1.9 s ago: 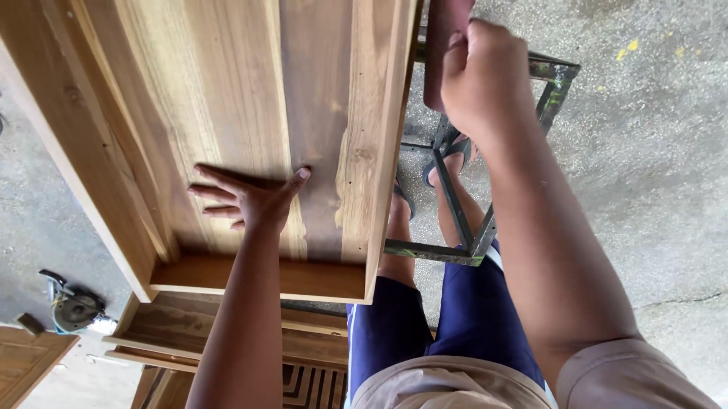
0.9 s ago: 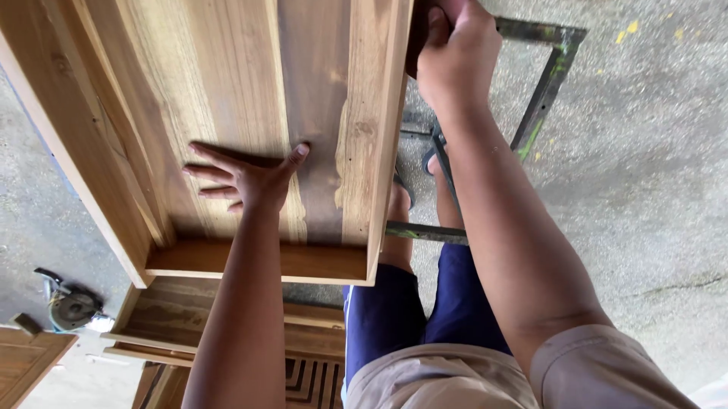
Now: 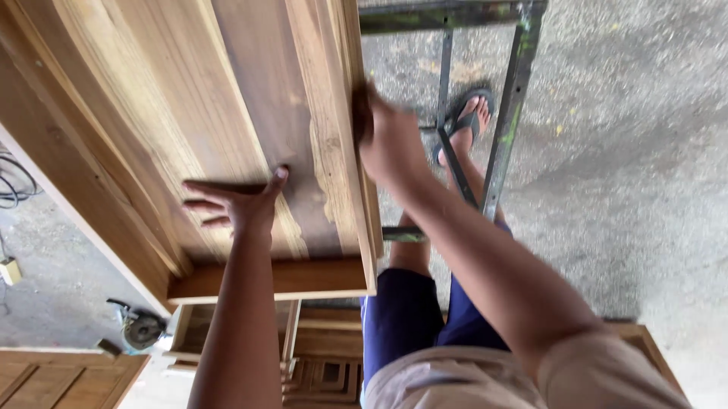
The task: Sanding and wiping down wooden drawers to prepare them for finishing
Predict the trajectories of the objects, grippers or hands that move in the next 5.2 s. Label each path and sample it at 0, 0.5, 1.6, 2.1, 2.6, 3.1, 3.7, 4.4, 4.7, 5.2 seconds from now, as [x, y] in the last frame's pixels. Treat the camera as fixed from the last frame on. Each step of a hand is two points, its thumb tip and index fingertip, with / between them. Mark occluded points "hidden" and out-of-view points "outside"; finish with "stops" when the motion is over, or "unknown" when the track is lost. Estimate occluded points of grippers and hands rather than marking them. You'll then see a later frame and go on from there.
folded maroon sandpaper: [362, 108] [357, 99] [408, 259] [506, 407] outside outside hidden hidden outside outside
left hand: [281, 167]/[185, 189] [282, 168]/[184, 191] [282, 169]/[182, 190] [307, 212]/[257, 193] [658, 337]/[633, 322] [570, 366]/[559, 348] [504, 12]/outside outside outside [332, 46]/[367, 84]
right hand: [361, 108]/[352, 84] [358, 108]/[353, 83] [419, 257]/[406, 250] [526, 396]/[498, 377] outside outside unknown

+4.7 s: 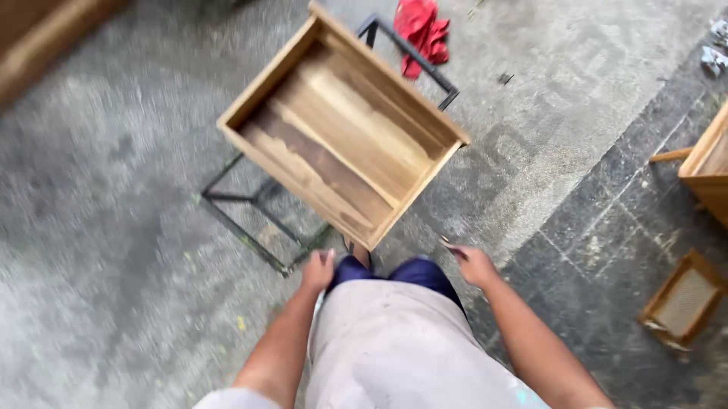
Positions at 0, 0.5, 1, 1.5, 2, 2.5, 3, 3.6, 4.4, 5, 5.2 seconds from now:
folded maroon sandpaper: [454, 249] [417, 175] [430, 155] [431, 170] [390, 227] [402, 204] [425, 158] [426, 171] [386, 215] [434, 157] [389, 217]
left hand: [332, 255]/[325, 259] [337, 217]/[316, 215] [330, 211]/[308, 208] [335, 216]/[310, 212] [336, 216]/[313, 213] [333, 216]/[312, 212] [333, 216]/[311, 212] [332, 217]/[310, 213] [334, 214]/[313, 210] [333, 217]/[311, 213] [325, 206]/[311, 208]
right hand: [458, 258]/[453, 256] [418, 178]/[408, 181] [422, 177]/[427, 182] [421, 189]/[419, 193] [396, 226]/[391, 230] [407, 204]/[408, 208] [427, 165]/[420, 172] [424, 169]/[440, 169] [392, 206]/[390, 214] [442, 161]/[443, 168] [407, 212]/[394, 219]

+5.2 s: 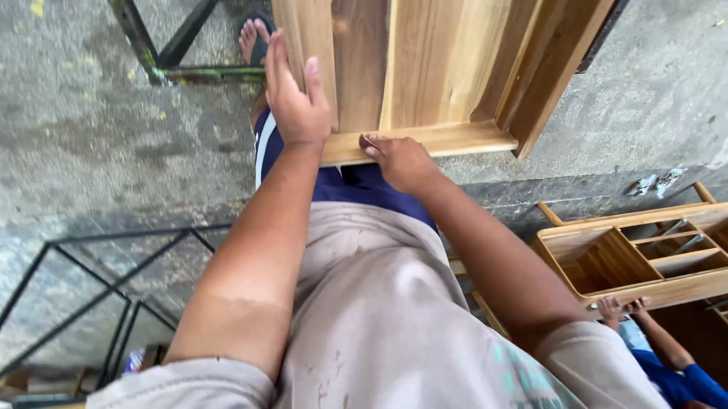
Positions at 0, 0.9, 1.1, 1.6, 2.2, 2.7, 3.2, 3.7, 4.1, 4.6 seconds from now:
folded maroon sandpaper: [370, 143] [345, 152] [340, 145] [360, 139] [327, 147] [357, 142] [467, 139] [387, 145] [390, 141] [441, 144]
right hand: [394, 163]/[372, 150] [346, 159]/[336, 155] [349, 155]/[344, 161] [331, 147]/[329, 150] [320, 153]/[328, 154] [342, 164]/[313, 160] [435, 152]/[419, 143] [376, 160]/[374, 149] [392, 165]/[367, 152] [414, 159]/[406, 153]

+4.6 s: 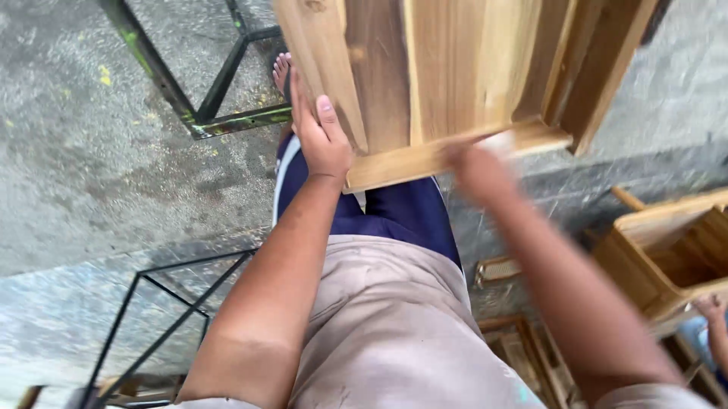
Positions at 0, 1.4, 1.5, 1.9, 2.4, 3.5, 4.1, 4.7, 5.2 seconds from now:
folded maroon sandpaper: [483, 144] [428, 171] [393, 181] [375, 192] [443, 171] [506, 175] [461, 184] [468, 193] [462, 196]
left hand: [321, 101]/[298, 72] [381, 93]/[366, 98] [380, 92]/[365, 99] [378, 91]/[364, 99] [385, 91]/[368, 94] [381, 99]/[371, 101] [389, 141]/[436, 72] [368, 137]/[456, 73] [371, 136]/[457, 71]
right hand: [455, 165]/[445, 159] [389, 186]/[388, 173] [374, 197]/[363, 190] [355, 200]/[341, 184] [428, 182]/[425, 165] [485, 176]/[504, 161] [455, 184]/[472, 175] [469, 194]/[479, 180] [466, 197]/[470, 182]

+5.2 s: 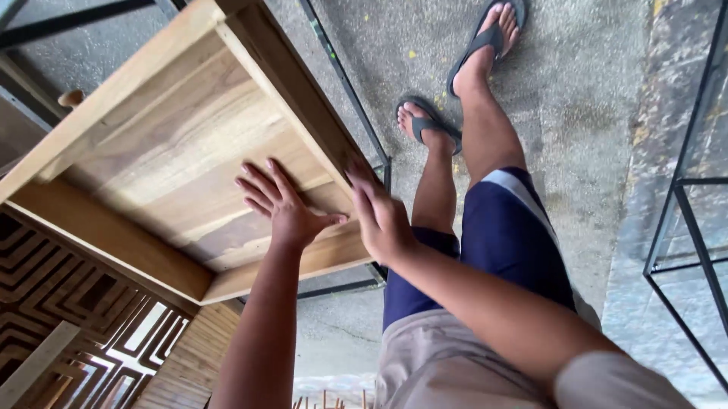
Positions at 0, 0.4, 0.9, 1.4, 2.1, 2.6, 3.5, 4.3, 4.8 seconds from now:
folded maroon sandpaper: [358, 176] [324, 138] [301, 99] [294, 40] [282, 31] [264, 28] [270, 65] [269, 61] [345, 176]
right hand: [350, 183]/[336, 169] [309, 128]/[316, 151] [291, 100]/[300, 100] [286, 52]/[291, 65] [274, 30]/[280, 40] [265, 31]/[284, 58] [242, 73]/[246, 65] [268, 69]/[259, 71] [340, 185]/[323, 158]

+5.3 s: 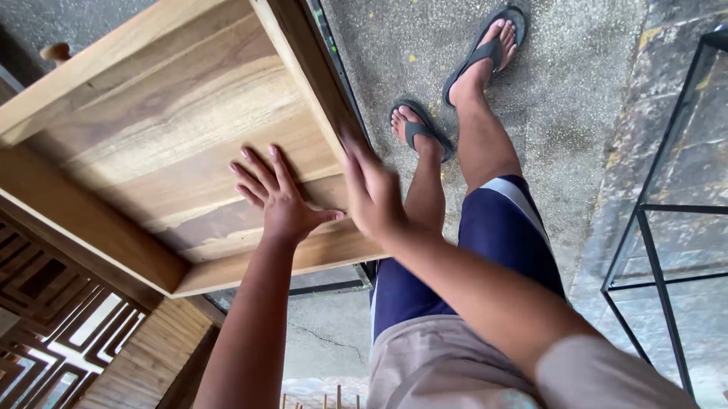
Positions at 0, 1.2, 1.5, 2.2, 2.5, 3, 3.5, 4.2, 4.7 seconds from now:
folded maroon sandpaper: [354, 148] [387, 204] [394, 220] [392, 230] [377, 195] [394, 234] [344, 147] [381, 227] [410, 273]
right hand: [349, 156]/[340, 126] [388, 212]/[379, 210] [394, 220]/[387, 221] [390, 237]/[382, 217] [372, 222]/[367, 196] [387, 245]/[383, 222] [345, 162]/[335, 143] [365, 196]/[366, 171] [411, 234]/[419, 254]

